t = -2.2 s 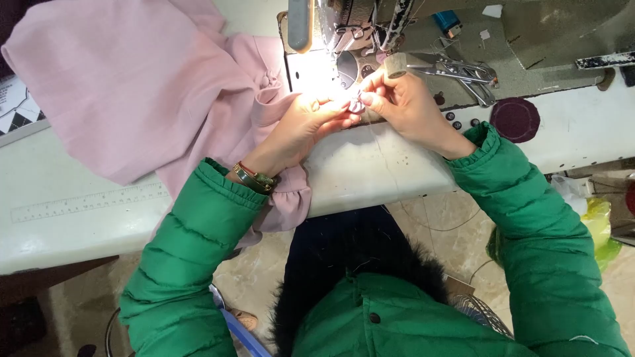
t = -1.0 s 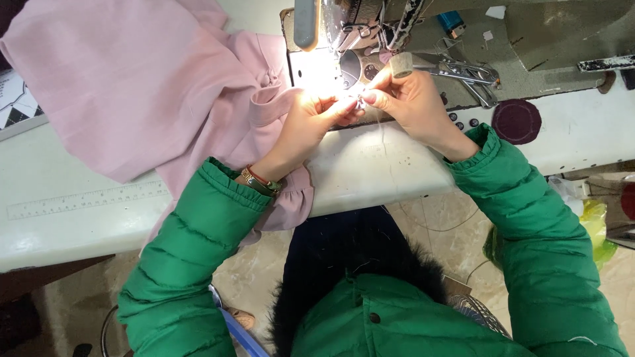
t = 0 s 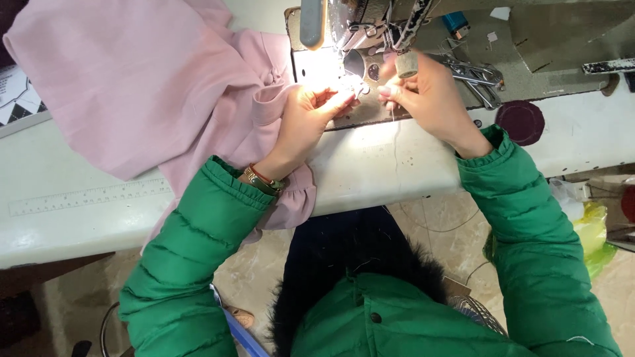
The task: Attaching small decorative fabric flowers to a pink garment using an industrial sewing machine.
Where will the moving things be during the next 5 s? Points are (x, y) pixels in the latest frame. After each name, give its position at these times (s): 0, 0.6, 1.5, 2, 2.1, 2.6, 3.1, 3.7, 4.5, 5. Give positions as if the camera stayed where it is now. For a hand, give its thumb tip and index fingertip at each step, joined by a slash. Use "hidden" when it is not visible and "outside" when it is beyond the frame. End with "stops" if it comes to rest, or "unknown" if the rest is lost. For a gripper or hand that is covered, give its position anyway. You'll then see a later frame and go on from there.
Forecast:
hand sewing needle with thread: (379, 91) (366, 94) (365, 96) (367, 90) (371, 88) (366, 92) (354, 88) (352, 87) (359, 98) (370, 87)
left hand: (359, 96)/(359, 97) (364, 98)/(366, 108) (369, 102)/(366, 98) (356, 98)/(354, 95) (357, 99)/(356, 94) (348, 97)/(353, 87) (348, 89)/(349, 83) (341, 91)/(344, 88) (343, 98)/(349, 92) (339, 93)/(339, 87)
right hand: (382, 84)/(382, 77) (359, 104)/(364, 100) (361, 105)/(367, 102) (371, 92)/(370, 100) (375, 89)/(373, 95) (370, 94)/(370, 104) (367, 99)/(365, 100) (377, 97)/(369, 96) (383, 92)/(364, 102) (377, 87)/(377, 95)

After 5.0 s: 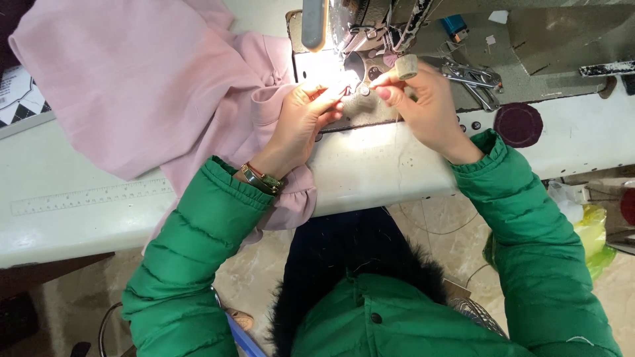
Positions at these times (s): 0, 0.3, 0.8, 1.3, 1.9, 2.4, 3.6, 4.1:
left hand: (341, 95)/(341, 88) (344, 98)/(337, 85) (357, 98)/(352, 89) (359, 100)/(362, 105) (349, 99)/(352, 92) (356, 98)/(354, 94) (351, 102)/(348, 95) (353, 102)/(355, 95)
right hand: (379, 88)/(379, 96) (383, 78)/(387, 70) (362, 84)/(361, 91) (364, 89)/(369, 96) (370, 94)/(387, 60) (364, 96)/(367, 94) (378, 91)/(373, 87) (373, 97)/(371, 99)

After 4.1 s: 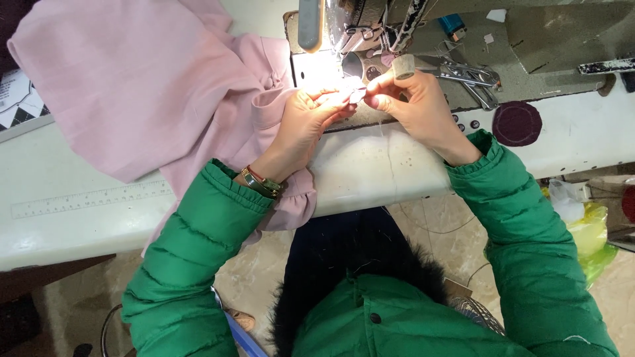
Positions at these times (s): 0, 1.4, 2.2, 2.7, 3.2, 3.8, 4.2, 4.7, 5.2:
small pink fabric flower: (355, 92) (362, 99) (357, 97) (339, 89) (331, 83) (331, 75) (316, 71) (325, 71) (322, 74)
hand sewing needle with thread: (365, 92) (371, 93) (407, 120) hidden hidden hidden (412, 187) (431, 118) (397, 158)
left hand: (350, 103)/(352, 96) (357, 102)/(359, 99) (355, 102)/(351, 96) (336, 91)/(328, 84) (326, 89)/(317, 79) (332, 86)/(324, 75) (313, 72)/(302, 53) (320, 77)/(308, 58) (321, 80)/(308, 59)
right hand: (371, 98)/(368, 99) (365, 95)/(372, 83) (439, 109)/(443, 108) unknown

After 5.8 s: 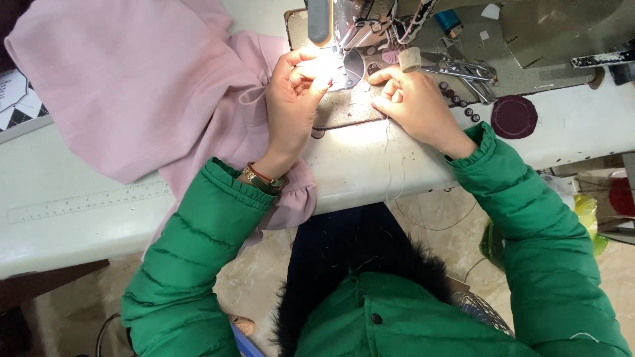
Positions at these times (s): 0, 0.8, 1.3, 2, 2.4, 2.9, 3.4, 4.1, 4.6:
small pink fabric flower: (330, 72) (331, 74) (342, 79) (345, 86) (345, 85) stops
hand sewing needle with thread: (373, 100) (382, 96) (371, 97) (357, 94) stops
small pink fabric-covered button: (364, 86) (371, 89) (373, 94) (354, 90) (355, 86) (351, 87) stops
left hand: (329, 77)/(315, 60) (332, 78)/(319, 60) (343, 86)/(334, 76) (350, 92)/(343, 91) (342, 96)/(346, 95) (345, 91)/(342, 95) (345, 92)/(341, 96) (343, 85)/(333, 71) (346, 88)/(337, 79)
right hand: (373, 102)/(370, 87) (385, 96)/(369, 86) (373, 101)/(370, 90) (359, 100)/(365, 94) (358, 104)/(367, 94) (355, 111)/(377, 98) (354, 112)/(367, 101) (357, 105)/(361, 100) (354, 105)/(360, 99)

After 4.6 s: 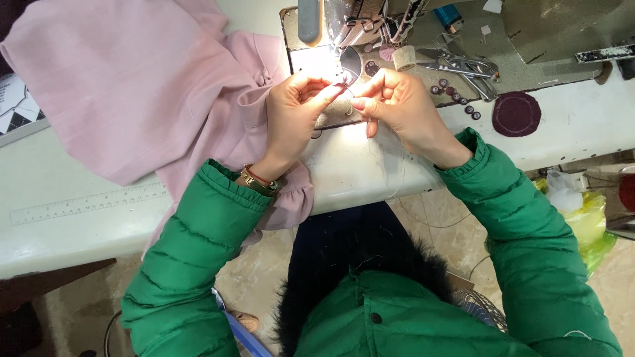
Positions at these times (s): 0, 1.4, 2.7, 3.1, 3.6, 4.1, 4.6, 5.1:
small pink fabric flower: (338, 81) (363, 104) (357, 95) (361, 104) (361, 105) (362, 108) (364, 103) (368, 109)
hand sewing needle with thread: (351, 93) (375, 98) hidden (391, 114) (370, 102) (367, 103) (372, 104) (378, 101)
small pink fabric-covered button: (344, 85) (365, 120) hidden hidden hidden hidden hidden (367, 105)
left hand: (343, 86)/(334, 78) (360, 111)/(362, 96) (353, 99)/(350, 86) (357, 109)/(357, 98) (362, 110)/(359, 94) (361, 109)/(358, 95) (361, 106)/(362, 84) (360, 113)/(366, 99)
right hand: (352, 104)/(358, 97) (388, 79)/(392, 76) unknown

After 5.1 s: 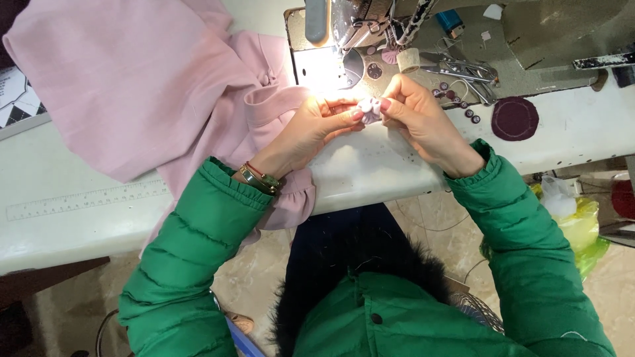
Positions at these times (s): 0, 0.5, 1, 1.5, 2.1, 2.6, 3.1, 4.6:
small pink fabric flower: (370, 110) (372, 113) (366, 107) (365, 102) (355, 97) (355, 95) (359, 95) (369, 104)
hand sewing needle with thread: (380, 102) (380, 103) (375, 104) (379, 93) (367, 101) (367, 99) (366, 99) (376, 98)
left hand: (362, 114)/(368, 101) (369, 116)/(373, 101) (368, 116)/(367, 93) (363, 109)/(362, 90) (348, 96)/(346, 83) (351, 99)/(353, 84) (353, 101)/(359, 96) (360, 106)/(366, 100)
right hand: (378, 98)/(383, 106) (377, 104)/(378, 107) (376, 107)/(380, 103) (385, 97)/(382, 89) (371, 102)/(374, 101) (365, 103)/(366, 100) (362, 103)/(365, 98) (377, 101)/(384, 93)

